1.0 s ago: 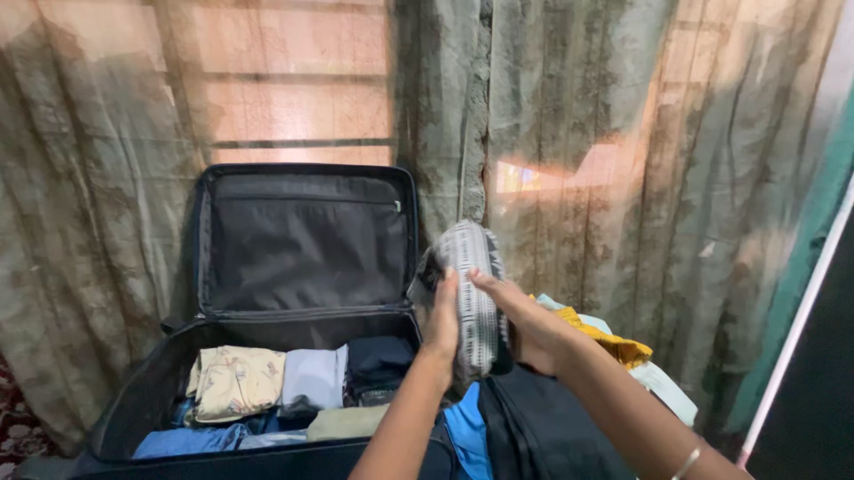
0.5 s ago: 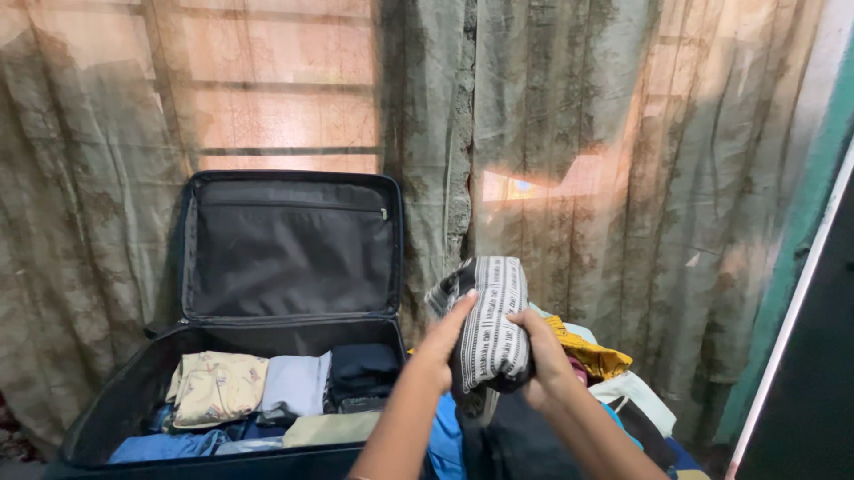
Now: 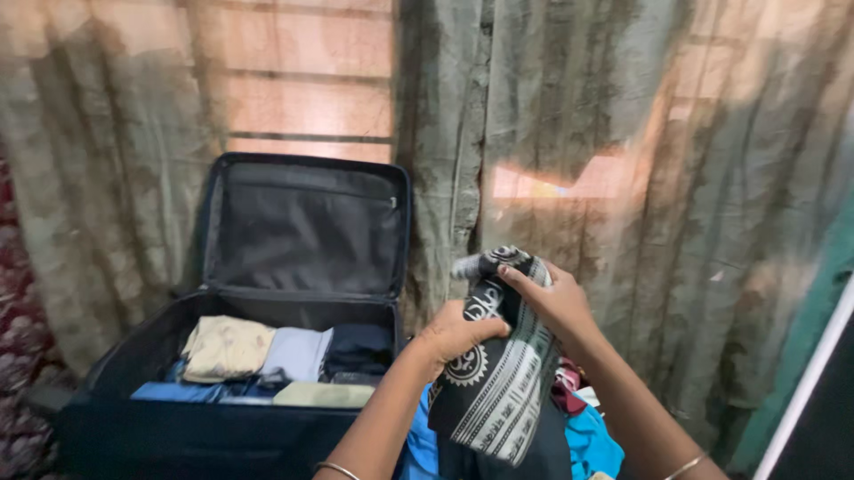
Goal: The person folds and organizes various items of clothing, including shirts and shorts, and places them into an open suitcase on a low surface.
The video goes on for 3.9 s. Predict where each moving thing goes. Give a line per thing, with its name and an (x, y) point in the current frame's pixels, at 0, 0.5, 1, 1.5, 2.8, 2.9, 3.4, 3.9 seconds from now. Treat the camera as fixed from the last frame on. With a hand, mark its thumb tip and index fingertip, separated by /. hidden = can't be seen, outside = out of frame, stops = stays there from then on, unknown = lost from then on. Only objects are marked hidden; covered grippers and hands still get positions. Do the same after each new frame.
black and white printed cloth: (496, 357) (472, 335) (381, 301) (291, 284) (345, 377) (348, 381) (353, 380) (348, 386)
left hand: (505, 328)/(503, 327) (466, 309)/(464, 314) (358, 269)/(375, 287) (257, 269)/(275, 266) (310, 358)/(301, 377) (317, 363)/(309, 379) (328, 369)/(324, 382) (354, 369)/(345, 344)
right hand: (508, 272)/(515, 267) (506, 255)/(512, 270) (385, 283)/(390, 273) (329, 304)/(339, 286) (374, 342)/(383, 338) (376, 344)/(385, 343) (325, 370)/(334, 353) (346, 391)/(352, 362)

